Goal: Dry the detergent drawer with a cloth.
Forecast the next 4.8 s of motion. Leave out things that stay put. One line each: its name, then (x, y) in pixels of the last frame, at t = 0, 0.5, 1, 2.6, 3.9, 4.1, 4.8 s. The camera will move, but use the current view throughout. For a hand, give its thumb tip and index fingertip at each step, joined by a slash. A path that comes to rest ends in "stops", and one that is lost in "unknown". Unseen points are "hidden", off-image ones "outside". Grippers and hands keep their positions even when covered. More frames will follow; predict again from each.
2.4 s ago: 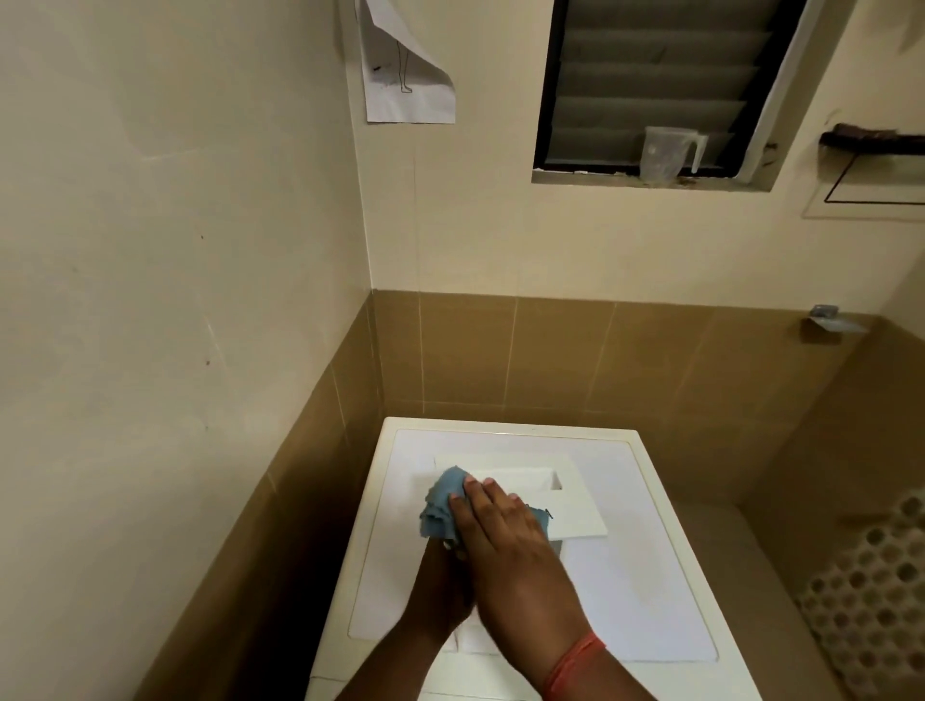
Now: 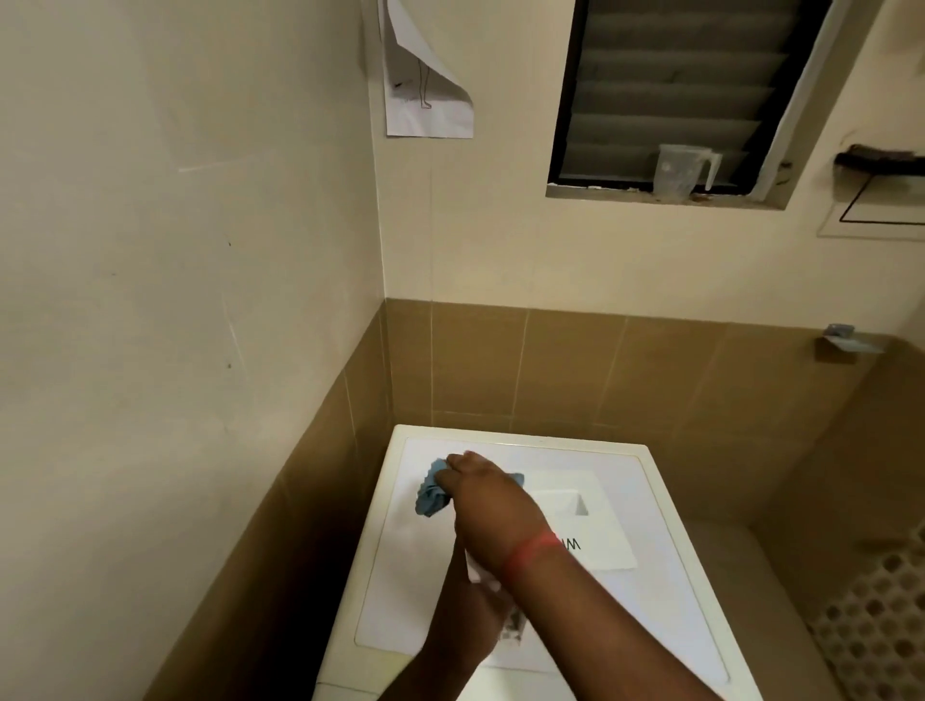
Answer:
white plastic detergent drawer: (556, 532) (537, 539) (533, 540) (514, 542) (528, 537) (531, 538) (508, 575)
blue cloth: (439, 486) (541, 464) (606, 534) (520, 522) (502, 494) (545, 493) (625, 617)
left hand: (531, 600)/(502, 566) (520, 569)/(500, 524) (517, 570)/(506, 527) (506, 561)/(488, 520) (528, 557)/(509, 526) (535, 566)/(501, 525) (481, 564)/(428, 575)
right hand: (467, 507)/(435, 484) (574, 481)/(555, 482) (624, 569)/(616, 521) (560, 562)/(527, 533) (518, 505)/(494, 488) (569, 515)/(548, 492) (639, 626)/(620, 628)

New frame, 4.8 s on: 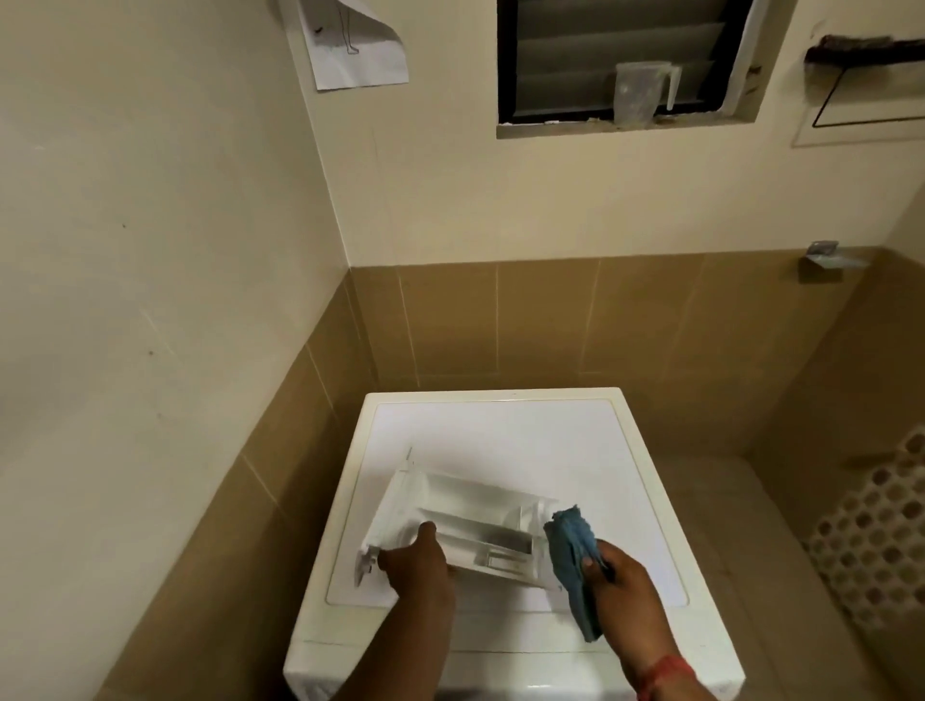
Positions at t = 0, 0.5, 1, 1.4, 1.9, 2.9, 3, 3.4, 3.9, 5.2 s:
white plastic detergent drawer: (465, 529) (495, 544) (473, 557) (475, 551) (472, 545) (478, 529) (475, 527) (489, 536) (487, 541) (488, 547)
blue cloth: (574, 556) (598, 585) (519, 542) (423, 481) (422, 534) (425, 547) (429, 570) (442, 568) (467, 566) (532, 576)
left hand: (438, 521)/(391, 537) (469, 534)/(450, 570) (359, 585)/(395, 630) (402, 482)/(416, 481) (402, 501)/(398, 482) (391, 487)/(402, 491) (388, 486)/(398, 492) (441, 493)/(417, 458) (447, 496)/(432, 460) (471, 497)/(444, 461)
right hand: (588, 563)/(568, 567) (612, 586)/(592, 586) (537, 547)/(524, 559) (423, 507)/(422, 489) (426, 576)/(408, 563) (432, 576)/(407, 567) (444, 588)/(421, 588) (459, 580)/(432, 563) (487, 632)/(467, 587) (561, 643)/(532, 588)

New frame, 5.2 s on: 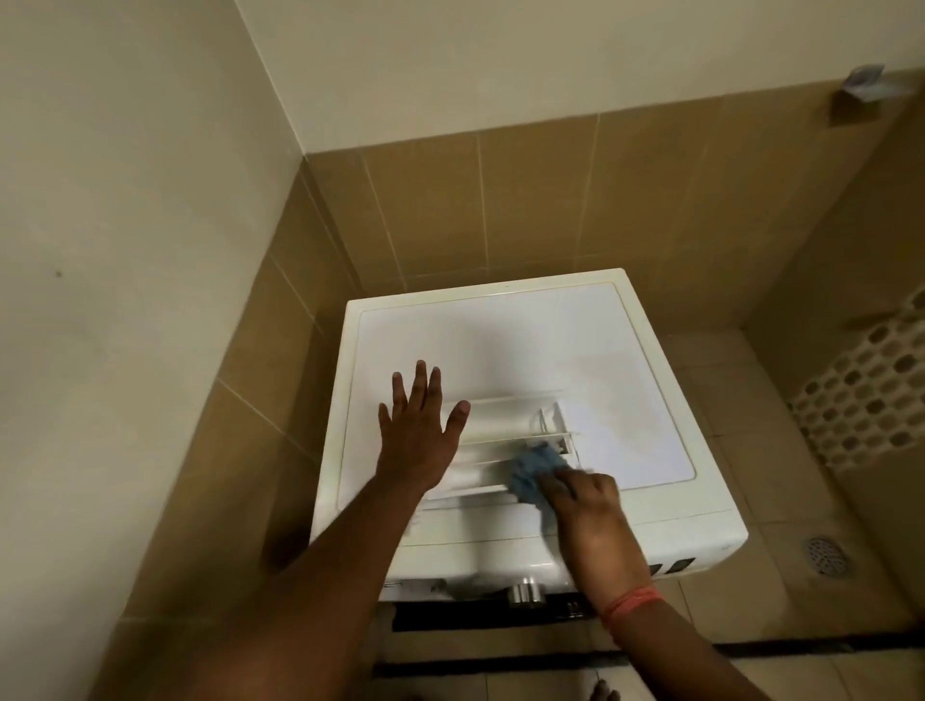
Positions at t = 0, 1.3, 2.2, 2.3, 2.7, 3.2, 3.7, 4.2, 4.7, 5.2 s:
blue cloth: (535, 471) (511, 470) (487, 474) (458, 477) (555, 415) (468, 460) (465, 465) (472, 461) (505, 441) (470, 430)
left hand: (465, 402)/(434, 366) (456, 405)/(432, 367) (453, 398)/(433, 366) (455, 401)/(433, 367) (452, 405)/(436, 368) (458, 408)/(439, 368) (460, 405)/(444, 367) (450, 400)/(441, 365) (451, 402)/(445, 366) (438, 396)/(430, 361)
right hand: (567, 530)/(536, 483) (529, 507)/(512, 494) (502, 474)/(494, 468) (474, 493)/(453, 482) (578, 441)/(562, 411) (504, 511)/(481, 484) (469, 474)/(458, 464) (499, 472)/(486, 461) (525, 440)/(512, 438) (478, 448)/(464, 431)

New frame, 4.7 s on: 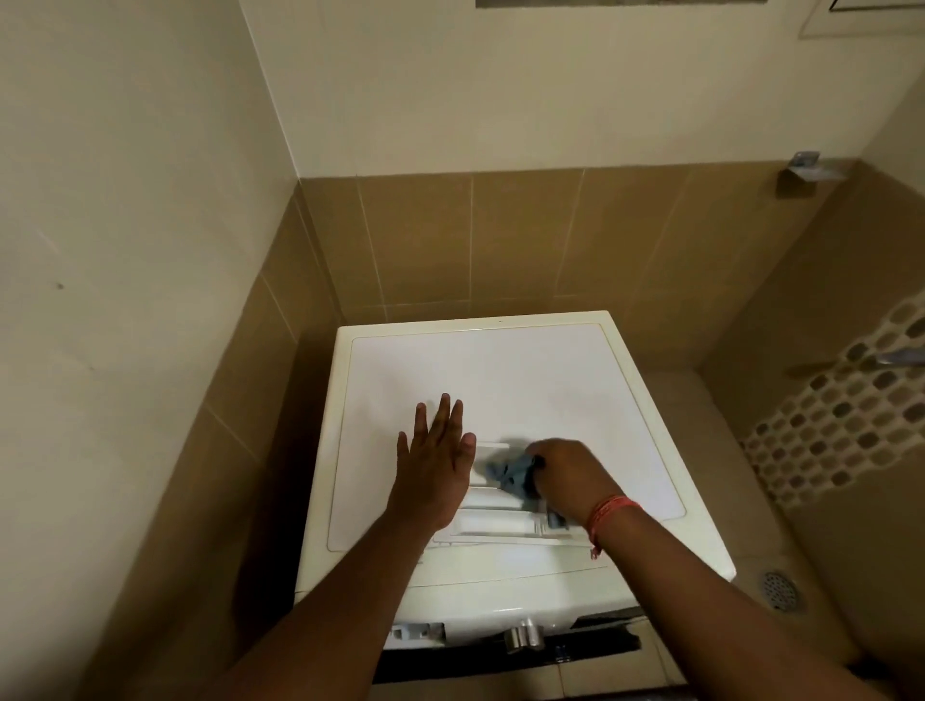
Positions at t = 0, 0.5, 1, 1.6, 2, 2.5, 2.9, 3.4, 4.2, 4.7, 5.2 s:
white plastic detergent drawer: (499, 493) (502, 492) (498, 493) (505, 487) (503, 491) (505, 490) (504, 488) (502, 487) (517, 490) (508, 475) (491, 473)
blue cloth: (517, 476) (478, 464) (508, 468) (475, 468) (531, 470) (558, 453) (462, 423) (514, 460) (489, 422) (479, 489) (480, 485)
left hand: (469, 436)/(458, 398) (458, 430)/(445, 393) (466, 433)/(446, 396) (466, 433)/(449, 396) (465, 433)/(447, 398) (468, 434)/(451, 398) (469, 433)/(451, 395) (475, 436)/(458, 396) (466, 424)/(446, 388) (454, 425)/(439, 389) (449, 425)/(436, 390)
right hand: (539, 475)/(524, 473) (487, 483)/(471, 464) (486, 478)/(500, 471) (471, 491)/(452, 478) (553, 465)/(536, 459) (578, 465)/(570, 440) (464, 447)/(459, 435) (529, 455)/(529, 433) (505, 417)/(494, 409) (497, 468)/(464, 472) (510, 504)/(479, 501)

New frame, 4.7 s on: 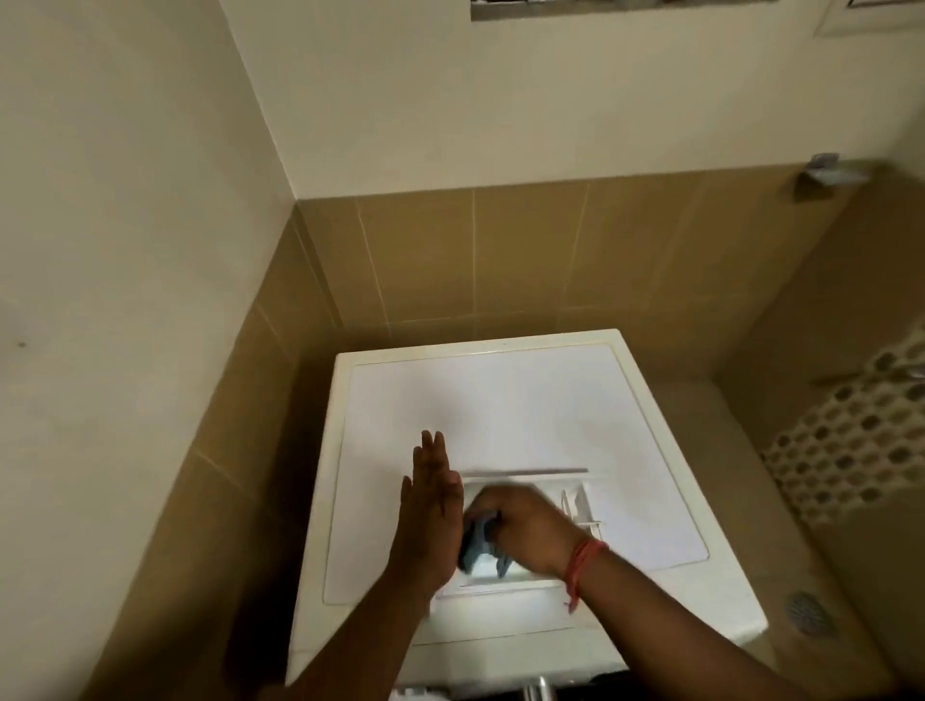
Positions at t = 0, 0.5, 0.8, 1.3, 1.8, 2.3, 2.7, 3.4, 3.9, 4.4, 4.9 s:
white plastic detergent drawer: (512, 529) (494, 523) (497, 535) (526, 544) (526, 543) (530, 542) (528, 544) stops
blue cloth: (481, 541) (483, 536) (577, 469) (516, 471) (551, 491) (563, 485) (564, 490) (576, 486) (568, 483) (582, 486) (483, 472)
left hand: (452, 476)/(438, 431) (448, 470)/(435, 430) (451, 475)/(434, 434) (466, 475)/(440, 437) (462, 472)/(439, 437) (465, 473)/(440, 439) stops
right hand: (501, 516)/(465, 521) (515, 559)/(482, 554) (592, 506)/(568, 477) (540, 475)/(519, 472) (496, 477)/(518, 496) (497, 462)/(546, 492) (529, 484)/(522, 492) (572, 485)/(536, 503) (580, 481)/(538, 501) (596, 484)/(555, 493) (497, 472)/(468, 476)

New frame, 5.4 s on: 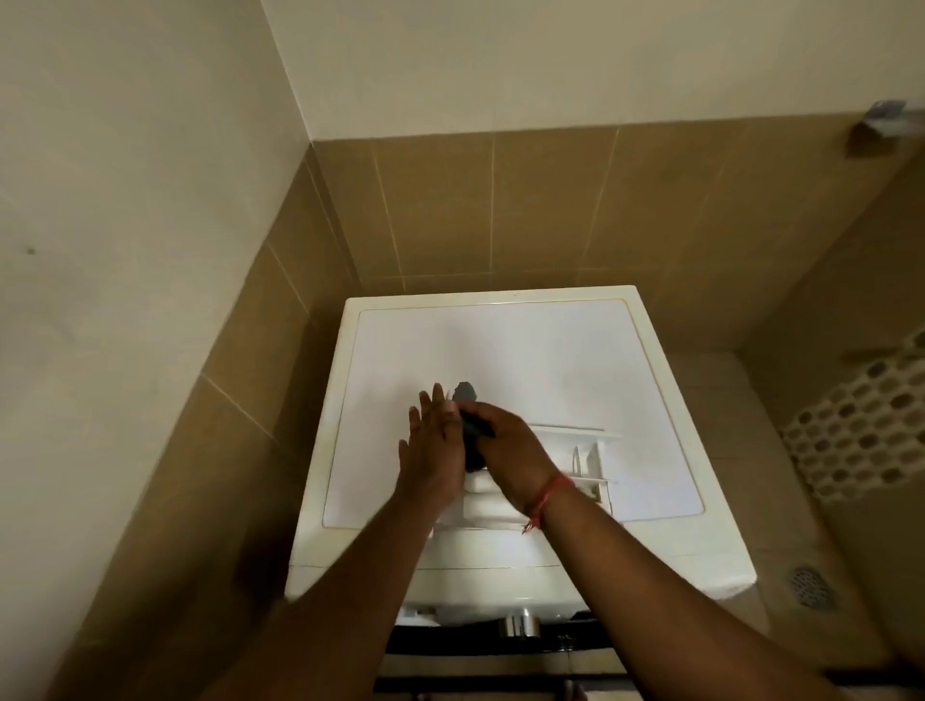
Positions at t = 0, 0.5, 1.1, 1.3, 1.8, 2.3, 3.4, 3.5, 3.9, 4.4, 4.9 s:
white plastic detergent drawer: (517, 477) (520, 477) (522, 481) (522, 478) (545, 447) (552, 462) (539, 460) (540, 460) (545, 451) (550, 450) (558, 457)
blue cloth: (471, 426) (464, 528) (635, 486) (626, 497) (643, 466) (698, 407) (658, 405) (642, 382) (517, 432) (510, 435) (534, 440)
left hand: (448, 402)/(437, 382) (449, 400)/(433, 384) (449, 404)/(431, 395) (449, 404)/(444, 399) (441, 391)/(440, 390) (463, 368)/(430, 358) (477, 364)/(455, 362) (478, 364)/(457, 361) (474, 366)/(456, 362) (475, 358)/(454, 354) (476, 355)/(445, 345)
right hand: (469, 437)/(444, 409) (488, 541)/(446, 494) (666, 502)/(643, 467) (624, 473)/(602, 471) (660, 469)/(630, 425) (712, 412)/(712, 378) (631, 402)/(636, 405) (637, 402)/(648, 390) (531, 462)/(503, 433) (538, 465)/(488, 439) (562, 470)/(523, 449)

